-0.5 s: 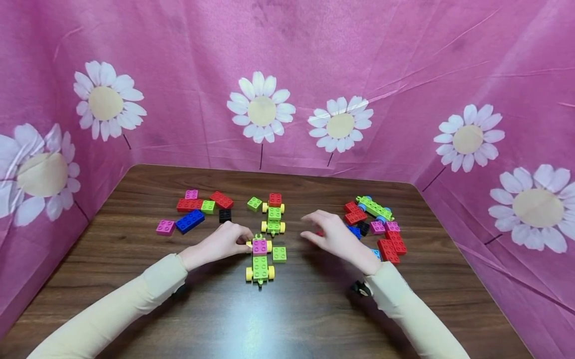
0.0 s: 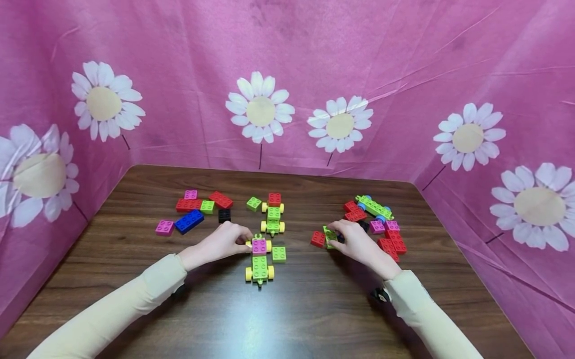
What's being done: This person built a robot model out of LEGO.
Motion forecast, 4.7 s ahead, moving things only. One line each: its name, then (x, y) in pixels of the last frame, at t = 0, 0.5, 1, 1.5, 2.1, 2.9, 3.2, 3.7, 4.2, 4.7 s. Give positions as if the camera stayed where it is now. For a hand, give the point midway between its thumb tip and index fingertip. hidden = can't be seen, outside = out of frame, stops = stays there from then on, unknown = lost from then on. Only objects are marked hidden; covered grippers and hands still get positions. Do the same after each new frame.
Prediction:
lime green 2x4 LEGO plate: (330, 236) (328, 241) (329, 244) (329, 249) (321, 236) (275, 245) (267, 249) (264, 250) (259, 251) (259, 253)
right hand: (334, 238) (335, 243) (335, 249) (334, 253) (328, 239) (279, 247) (270, 252) (267, 253) (262, 254) (262, 256)

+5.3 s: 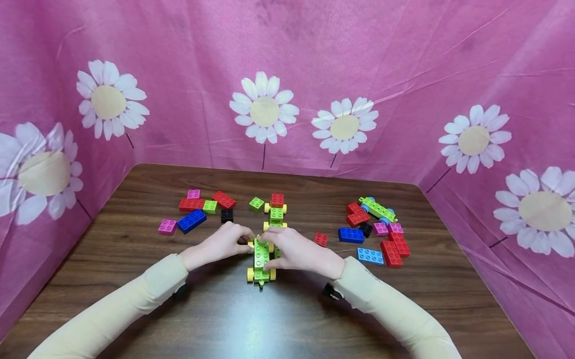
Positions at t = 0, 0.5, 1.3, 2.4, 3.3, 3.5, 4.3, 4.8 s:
small red 2x2 LEGO brick: (321, 239) (321, 239) (321, 239) (320, 240) (310, 233) (305, 230) (276, 233) (267, 237)
right hand: (264, 258) (264, 257) (265, 256) (324, 242) (314, 236) (309, 233) (278, 237) (269, 242)

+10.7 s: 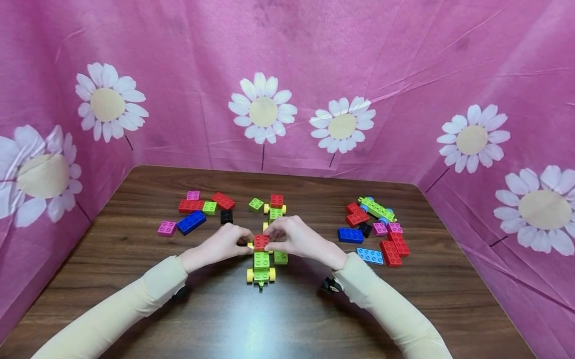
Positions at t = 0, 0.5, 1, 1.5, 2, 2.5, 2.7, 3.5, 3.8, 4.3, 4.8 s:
green wheeled LEGO car base with yellow wheels: (261, 266) (261, 266) (261, 266) (261, 266) (259, 260) (255, 252) (253, 250) (250, 235) stops
lime green 2x4 LEGO plate: (261, 257) (261, 257) (261, 257) (261, 257) (259, 252) (255, 243) (252, 241) (250, 227) stops
small red 2x2 LEGO brick: (261, 242) (261, 242) (261, 242) (261, 241) (258, 236) (254, 228) (251, 226) (250, 213) stops
light blue 2x4 LEGO plate: (370, 256) (370, 256) (370, 256) (370, 256) (370, 256) (370, 256) (370, 256) (369, 255) (366, 256) (347, 258) (329, 259)
left hand: (257, 250) (259, 249) (263, 249) (264, 246) (261, 241) (257, 231) (254, 229) (253, 214) stops
right hand: (268, 246) (268, 246) (268, 246) (269, 245) (284, 241) (313, 233) (329, 234) (371, 257) (366, 259) (353, 261) (340, 262)

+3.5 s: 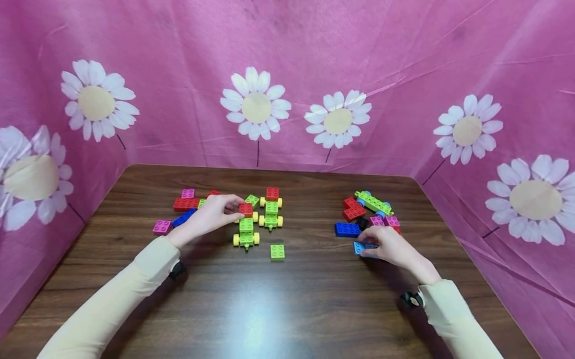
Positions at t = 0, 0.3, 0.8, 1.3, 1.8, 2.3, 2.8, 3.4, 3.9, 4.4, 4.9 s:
green wheeled LEGO car base with yellow wheels: (246, 231) (247, 230) (248, 228) (248, 228) (250, 227) (258, 226) (266, 223) (272, 221) stops
lime green 2x4 LEGO plate: (246, 223) (247, 222) (248, 220) (247, 220) (250, 219) (258, 218) (266, 215) (272, 213) stops
small red 2x2 LEGO brick: (245, 209) (246, 208) (247, 206) (247, 206) (250, 205) (258, 205) (267, 202) (272, 200) stops
light blue 2x4 LEGO plate: (365, 248) (362, 250) (343, 253) (325, 253) (299, 256) (297, 256) (295, 256) (289, 256) (285, 257) stops
small lime green 2x2 LEGO brick: (277, 252) (277, 252) (277, 252) (277, 252) (277, 252) (276, 250) (275, 251) (269, 250) (266, 250) stops
green LEGO car with yellow wheels and red top brick: (271, 208) (271, 208) (271, 208) (271, 208) (271, 208) (276, 207) (283, 205) (289, 204) stops
left hand: (248, 211) (248, 209) (249, 208) (248, 207) (252, 205) (260, 204) (269, 203) (275, 199) (245, 192) (224, 200) (229, 199)
right hand: (367, 251) (362, 253) (349, 255) (336, 256) (311, 258) (310, 259) (309, 260) (303, 261) (299, 260) (297, 260) (295, 259)

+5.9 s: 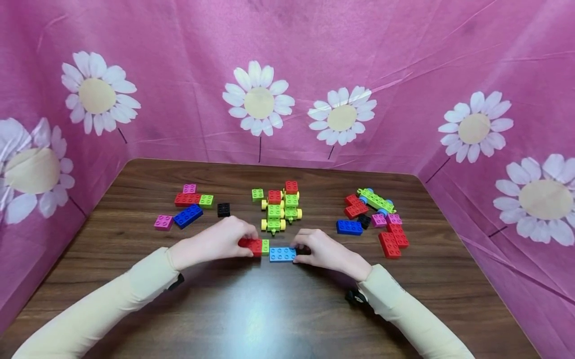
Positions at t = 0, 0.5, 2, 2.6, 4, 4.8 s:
light blue 2x4 LEGO plate: (283, 254) (282, 257) (272, 257) (271, 258) (272, 255) (273, 251)
red 2x4 LEGO brick: (250, 246) (257, 258) (258, 253) (256, 255) (255, 252) (254, 248)
left hand: (258, 251) (265, 262) (264, 258) (261, 262) (259, 256) (260, 250)
right hand: (297, 259) (296, 261) (282, 261) (280, 262) (282, 259) (364, 204)

